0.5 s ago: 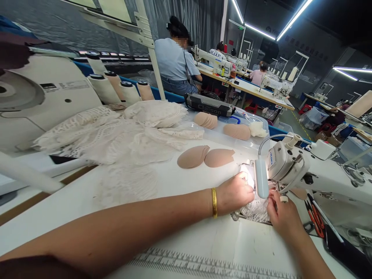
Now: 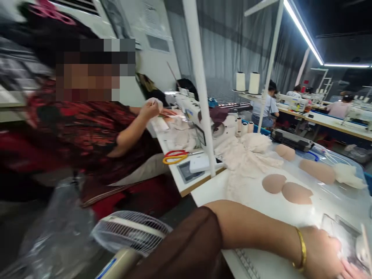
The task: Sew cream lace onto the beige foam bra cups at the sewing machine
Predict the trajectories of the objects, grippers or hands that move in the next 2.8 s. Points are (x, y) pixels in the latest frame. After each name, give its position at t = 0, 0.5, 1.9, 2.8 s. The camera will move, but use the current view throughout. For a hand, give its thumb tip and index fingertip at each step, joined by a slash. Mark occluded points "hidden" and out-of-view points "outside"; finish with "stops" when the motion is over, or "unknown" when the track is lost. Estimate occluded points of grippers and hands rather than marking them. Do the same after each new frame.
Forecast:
cream lace piece with bra cup: (345, 262) outside outside (342, 277)
left hand: outside/(329, 271) outside/(320, 270) (326, 252)/(334, 260) (326, 252)/(327, 258)

